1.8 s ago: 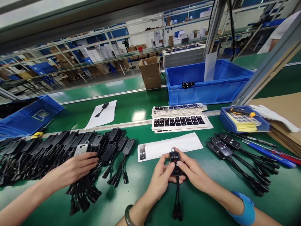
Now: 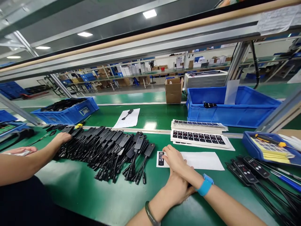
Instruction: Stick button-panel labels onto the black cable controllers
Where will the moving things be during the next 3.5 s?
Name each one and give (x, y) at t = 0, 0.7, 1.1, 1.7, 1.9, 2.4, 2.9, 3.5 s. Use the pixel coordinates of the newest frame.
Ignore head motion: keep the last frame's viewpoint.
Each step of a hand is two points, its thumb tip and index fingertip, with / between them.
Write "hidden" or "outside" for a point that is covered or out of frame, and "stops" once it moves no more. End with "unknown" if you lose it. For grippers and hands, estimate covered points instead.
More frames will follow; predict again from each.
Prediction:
black cable controller: (140, 143) (140, 143) (147, 144) (194, 176) (195, 177) (196, 178) (196, 179) (191, 176)
black button-panel label: (161, 159) (188, 159) (202, 166) (200, 172) (199, 172) (199, 173) (200, 175) (194, 171)
left hand: (200, 188)/(194, 166) (156, 148)/(153, 138) (153, 146)/(146, 139) (205, 182)/(196, 171) (205, 182)/(197, 171) (205, 181)/(198, 172) (208, 180)/(198, 174) (192, 168)/(194, 172)
right hand: (163, 154)/(164, 154) (195, 156)/(194, 158) (208, 161)/(206, 163) (202, 165)/(202, 168) (201, 167)/(201, 169) (200, 168)/(200, 169) (199, 167)/(200, 169) (192, 178)/(190, 163)

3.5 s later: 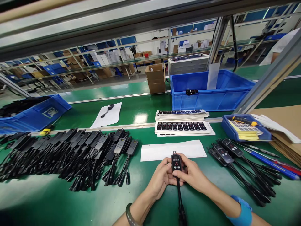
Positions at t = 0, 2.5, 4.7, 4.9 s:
long white label sheet: (173, 150) (175, 153) outside (193, 216)
left hand: (174, 162)/(177, 165) (159, 154)/(150, 145) outside/(142, 214) outside/(147, 215)
right hand: (175, 171)/(174, 155) (188, 154)/(183, 141) outside outside/(162, 219)

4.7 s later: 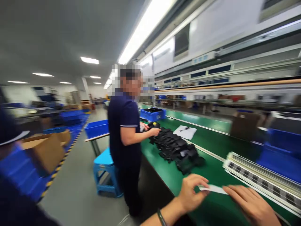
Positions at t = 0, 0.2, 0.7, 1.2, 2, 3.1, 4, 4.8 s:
long white label sheet: (221, 190) (257, 224) outside outside outside (229, 222) (222, 214) (223, 212)
left hand: (212, 192)/(207, 188) (203, 197)/(206, 196) (208, 217)/(198, 204) (213, 220)/(206, 207) (218, 222)/(213, 211) (222, 220)/(213, 216) outside/(222, 219) outside/(230, 223)
right hand: (238, 204)/(225, 194) (233, 207)/(223, 202) outside (223, 220)/outside (222, 219)/outside outside outside outside

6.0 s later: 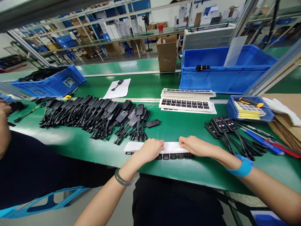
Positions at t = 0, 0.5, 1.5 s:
long white label sheet: (162, 149) (164, 149) (156, 141)
left hand: (168, 153)/(160, 148) (153, 144)/(146, 148) (131, 149)/(128, 135)
right hand: (181, 146)/(184, 147) (185, 146)/(185, 147) (190, 130)/(185, 125)

